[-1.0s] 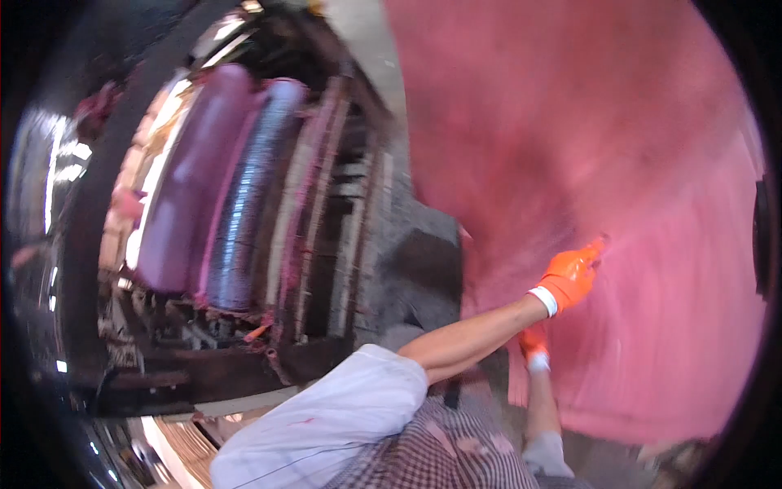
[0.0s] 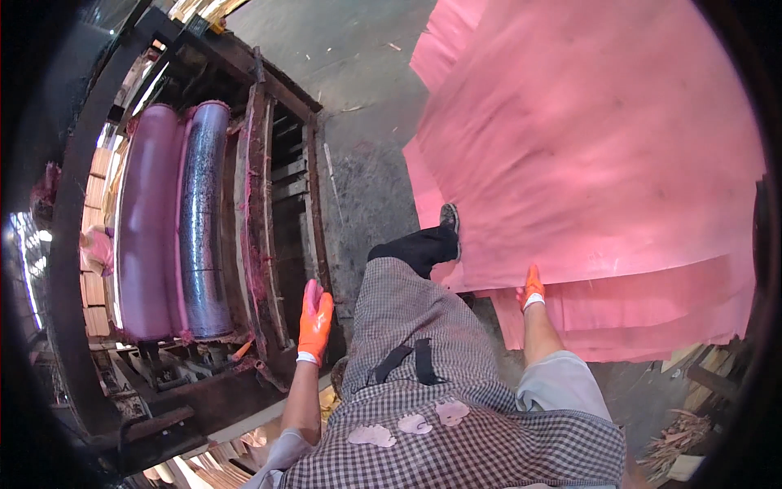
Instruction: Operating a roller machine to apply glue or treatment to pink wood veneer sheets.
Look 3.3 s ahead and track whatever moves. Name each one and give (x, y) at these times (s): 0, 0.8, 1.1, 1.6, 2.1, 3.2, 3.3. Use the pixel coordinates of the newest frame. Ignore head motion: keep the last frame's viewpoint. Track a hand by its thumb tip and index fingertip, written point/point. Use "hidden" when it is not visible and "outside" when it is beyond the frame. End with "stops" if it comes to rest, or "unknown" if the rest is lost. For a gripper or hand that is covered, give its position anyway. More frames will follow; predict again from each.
pink veneer sheet: (586, 147) (574, 116) (590, 120) (590, 158) (578, 179) (642, 165) (646, 138)
left hand: (328, 295)/(313, 280) (595, 223)/(601, 183) (624, 224)/(627, 193) (646, 183)/(635, 141) (628, 174)/(613, 150) (661, 124)/(633, 117) (662, 124)/(633, 112)
right hand: (533, 264)/(528, 269) (548, 285)/(552, 295) (548, 326)/(551, 330) (402, 468)/(394, 469) (534, 473)/(538, 470) (731, 248)/(729, 248) (734, 225)/(731, 226)

